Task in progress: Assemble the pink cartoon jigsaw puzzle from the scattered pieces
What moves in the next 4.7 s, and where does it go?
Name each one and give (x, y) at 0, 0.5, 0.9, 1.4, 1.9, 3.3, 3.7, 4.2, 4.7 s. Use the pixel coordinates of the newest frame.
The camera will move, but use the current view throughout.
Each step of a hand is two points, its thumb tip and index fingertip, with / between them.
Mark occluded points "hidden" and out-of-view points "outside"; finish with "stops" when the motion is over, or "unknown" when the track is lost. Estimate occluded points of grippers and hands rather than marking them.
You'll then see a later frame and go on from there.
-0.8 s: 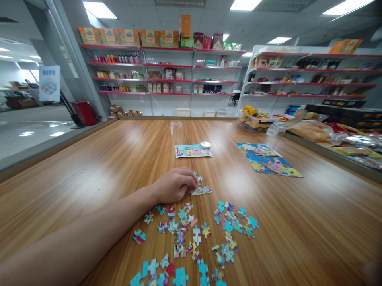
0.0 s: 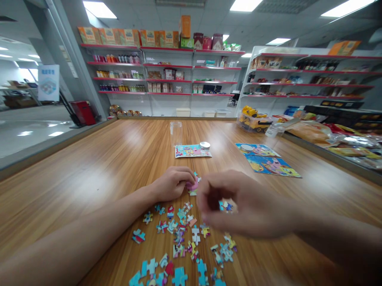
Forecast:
purple and yellow patterned puzzle piece: (179, 250) (179, 250) (181, 236) (183, 220) (186, 184) (187, 182) (187, 176) hidden hidden
left hand: (186, 182)/(194, 189) (172, 220)/(172, 233) (176, 241)/(182, 249) (184, 219)/(183, 218) (181, 179)/(185, 181) (187, 187)/(192, 184) (187, 180)/(187, 182) (187, 185)/(191, 186) (187, 186)/(190, 188)

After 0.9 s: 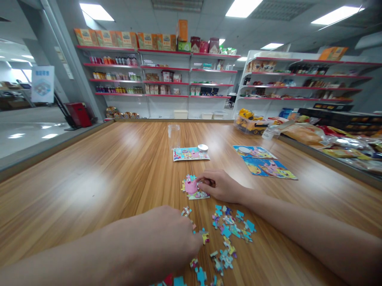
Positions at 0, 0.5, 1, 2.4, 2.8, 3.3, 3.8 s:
purple and yellow patterned puzzle piece: (180, 242) (182, 226) (184, 187) (186, 186) (186, 180) hidden hidden
left hand: (174, 248)/(180, 256) (183, 224)/(182, 224) (179, 183)/(183, 185) (186, 191)/(190, 188) (186, 184)/(185, 186) (185, 189)/(190, 190) (186, 190)/(189, 192)

